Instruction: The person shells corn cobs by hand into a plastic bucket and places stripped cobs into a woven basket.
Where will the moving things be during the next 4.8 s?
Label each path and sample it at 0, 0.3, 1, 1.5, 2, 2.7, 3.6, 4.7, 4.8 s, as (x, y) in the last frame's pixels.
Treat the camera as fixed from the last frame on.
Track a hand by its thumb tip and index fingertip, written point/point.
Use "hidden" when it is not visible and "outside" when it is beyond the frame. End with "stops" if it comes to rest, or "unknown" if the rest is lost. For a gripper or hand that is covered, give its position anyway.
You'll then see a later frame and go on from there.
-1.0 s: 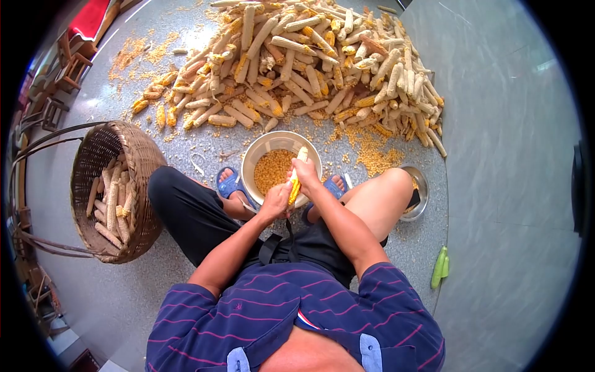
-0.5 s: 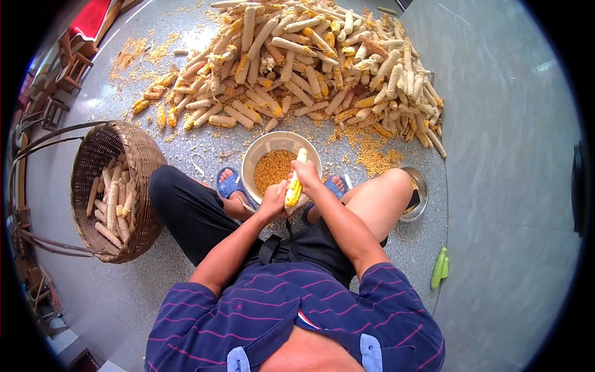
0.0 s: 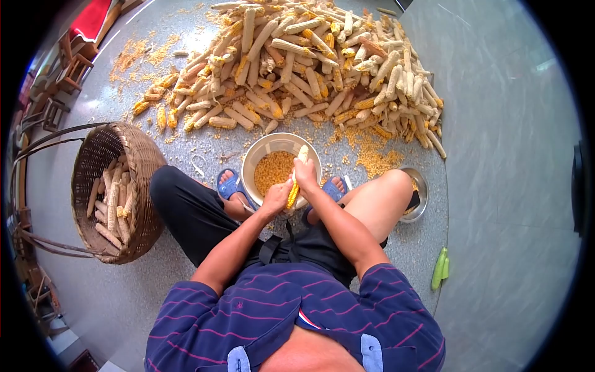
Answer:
partly shelled corn cob: (297, 177) (297, 177) (296, 175) (284, 173) (279, 172) (275, 176) stops
left hand: (289, 179)/(293, 194) (284, 178)/(294, 190) (286, 180)/(293, 189) (279, 178)/(291, 188) (275, 176)/(288, 188) (275, 178)/(286, 186) (272, 175)/(286, 183) (271, 173)/(283, 179) (271, 174)/(283, 179)
right hand: (296, 157)/(298, 161) (297, 157)/(297, 161) (299, 154)/(295, 161) (286, 168)/(282, 173) (283, 173)/(281, 181) (282, 177)/(280, 183) (286, 173)/(280, 178) (285, 176)/(278, 179) (280, 180)/(279, 176)

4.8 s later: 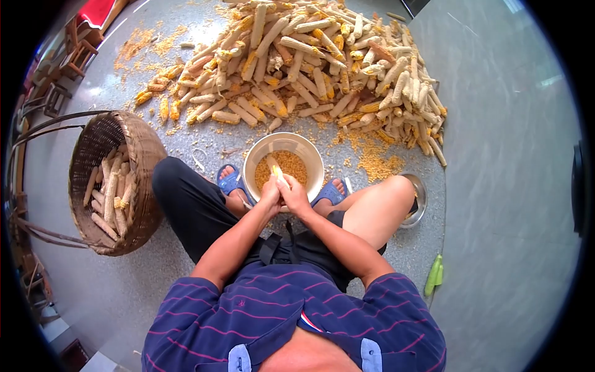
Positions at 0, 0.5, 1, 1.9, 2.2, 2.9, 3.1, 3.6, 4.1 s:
partly shelled corn cob: (278, 176) (276, 175) (280, 176) (300, 173) (299, 179) (295, 179) (295, 182) (297, 182) (299, 179)
left hand: (274, 173)/(285, 178) (272, 172)/(285, 180) (274, 174)/(286, 181) (297, 181)/(293, 192) (294, 180)/(291, 190) (288, 172)/(292, 184) (290, 175)/(298, 189) (289, 177)/(296, 193) (291, 178)/(293, 193)
right hand: (283, 179)/(282, 175) (284, 181)/(279, 179) (292, 173)/(290, 169) (304, 160)/(297, 168) (300, 161)/(296, 168) (293, 161)/(291, 167) (293, 162)/(291, 169) (295, 160)/(295, 166) (300, 157)/(299, 163)

